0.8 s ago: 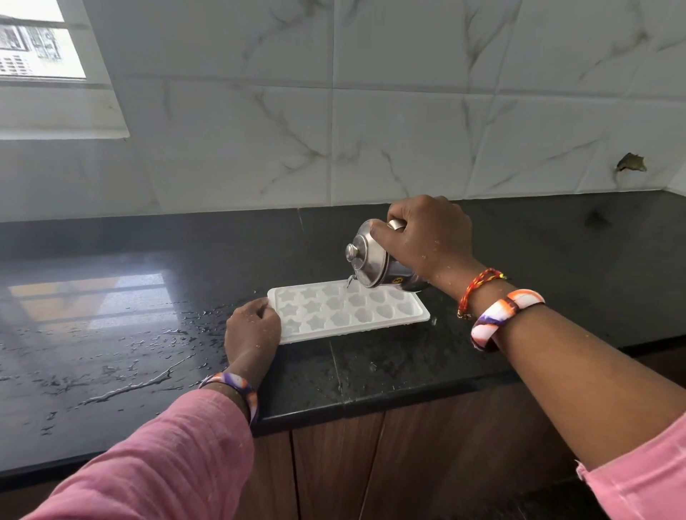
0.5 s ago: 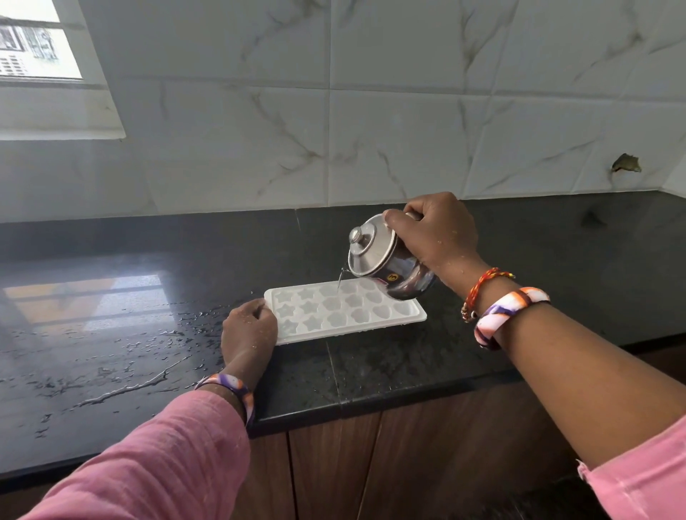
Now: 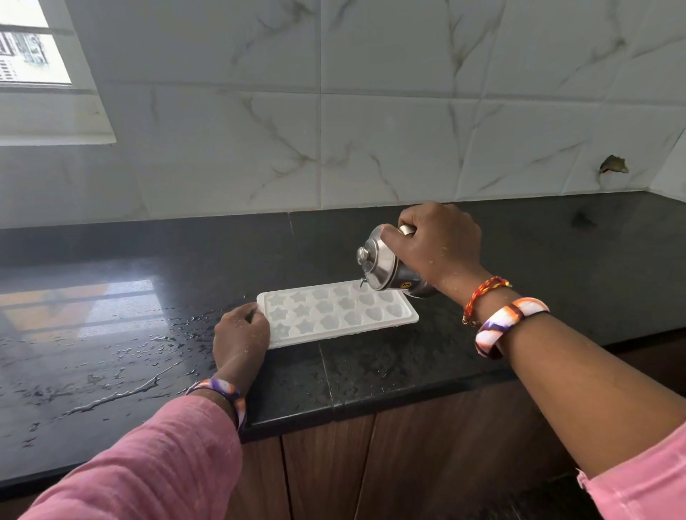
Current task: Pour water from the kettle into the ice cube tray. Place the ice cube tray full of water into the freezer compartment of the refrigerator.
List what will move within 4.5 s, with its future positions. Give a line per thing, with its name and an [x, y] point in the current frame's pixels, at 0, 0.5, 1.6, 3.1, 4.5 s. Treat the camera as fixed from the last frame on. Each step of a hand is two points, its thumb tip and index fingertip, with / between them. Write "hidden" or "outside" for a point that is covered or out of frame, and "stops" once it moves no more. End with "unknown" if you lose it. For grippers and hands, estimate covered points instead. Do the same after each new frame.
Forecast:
small steel kettle: [397, 264] [402, 264] [424, 258] [450, 274] [455, 291]
white ice cube tray: [337, 312] [337, 312] [337, 312] [337, 312] [393, 367]
left hand: [256, 311]/[262, 306] [255, 314]/[265, 314] [255, 311]/[264, 311] [256, 307]/[265, 310] [365, 407]/[336, 361]
right hand: [386, 221]/[417, 246] [396, 219]/[425, 245] [414, 215]/[434, 238] [466, 231]/[473, 257] [495, 381]/[489, 385]

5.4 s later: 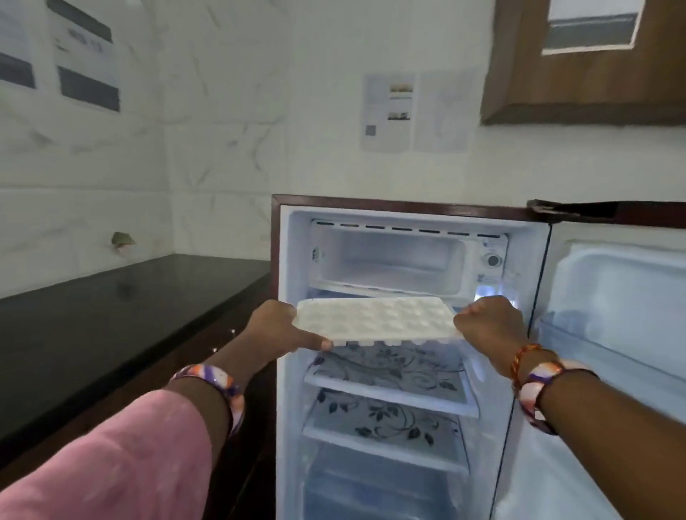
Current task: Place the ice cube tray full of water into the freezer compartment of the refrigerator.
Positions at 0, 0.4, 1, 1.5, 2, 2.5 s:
white ice cube tray: [377, 319] [381, 268] [387, 269] [443, 266] stops
maroon refrigerator door: [606, 343] [606, 343] [606, 343] outside outside outside
left hand: [330, 349]/[305, 340] [358, 277]/[341, 266] [357, 277]/[347, 269] [428, 256]/[424, 252] [644, 278]/[624, 274] [600, 164]/[531, 180]
right hand: [469, 324]/[472, 333] [440, 276]/[438, 280] [424, 281]/[427, 281] [523, 256]/[527, 228] outside outside

